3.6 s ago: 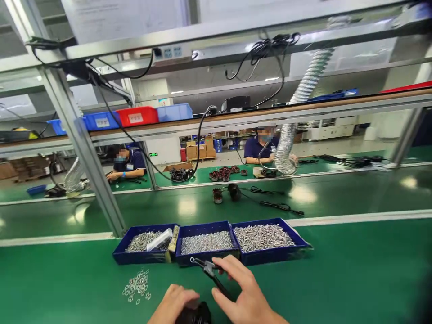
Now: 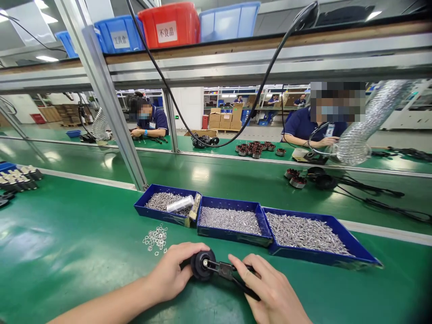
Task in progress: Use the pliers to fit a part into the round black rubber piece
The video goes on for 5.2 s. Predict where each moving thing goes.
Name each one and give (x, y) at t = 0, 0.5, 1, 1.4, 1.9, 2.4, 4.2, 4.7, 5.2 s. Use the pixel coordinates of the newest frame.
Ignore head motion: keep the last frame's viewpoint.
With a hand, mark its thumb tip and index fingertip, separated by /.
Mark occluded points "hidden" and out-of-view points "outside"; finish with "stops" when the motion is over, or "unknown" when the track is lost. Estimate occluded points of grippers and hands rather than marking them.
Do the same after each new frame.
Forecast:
black-handled pliers: (231, 274) (231, 275) (230, 280) (229, 277) (227, 282) (225, 282) hidden (226, 283) (226, 285)
right hand: (255, 284)/(229, 258) (249, 281)/(228, 257) (250, 292)/(229, 263) (238, 288)/(225, 258) (238, 289)/(221, 262) (237, 291)/(221, 263) unknown

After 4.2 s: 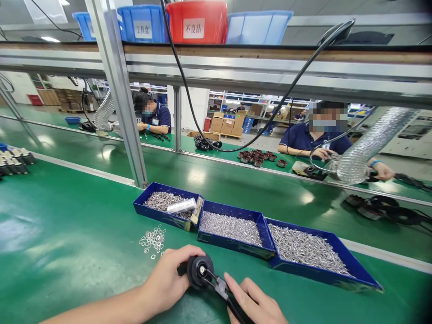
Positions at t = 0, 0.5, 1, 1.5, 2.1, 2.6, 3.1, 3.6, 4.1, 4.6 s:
black-handled pliers: hidden (228, 297) (228, 298) (233, 306) (228, 307) (227, 305) (226, 303) (228, 302) (226, 303) (232, 302)
left hand: (201, 273)/(208, 263) (201, 273)/(208, 263) (201, 272)/(208, 264) (197, 277)/(210, 269) (190, 277)/(212, 264) (196, 275)/(211, 262) (199, 273)/(210, 262) (196, 279)/(212, 269) (195, 277)/(211, 269) (203, 276)/(210, 266)

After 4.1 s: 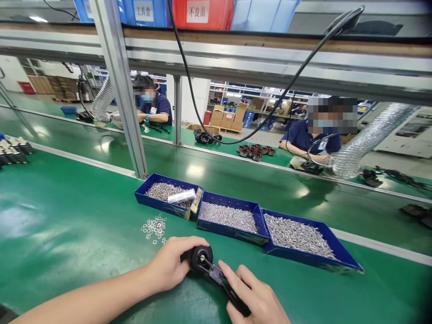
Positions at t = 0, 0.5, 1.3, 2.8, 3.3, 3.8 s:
round black rubber piece: (200, 258) (202, 256) (203, 254) (120, 182) (122, 183) (122, 185)
left hand: (195, 260)/(211, 252) (202, 258)/(209, 249) (204, 256)/(210, 248) (132, 182)/(123, 172) (127, 186)/(121, 173) (146, 204)/(149, 203)

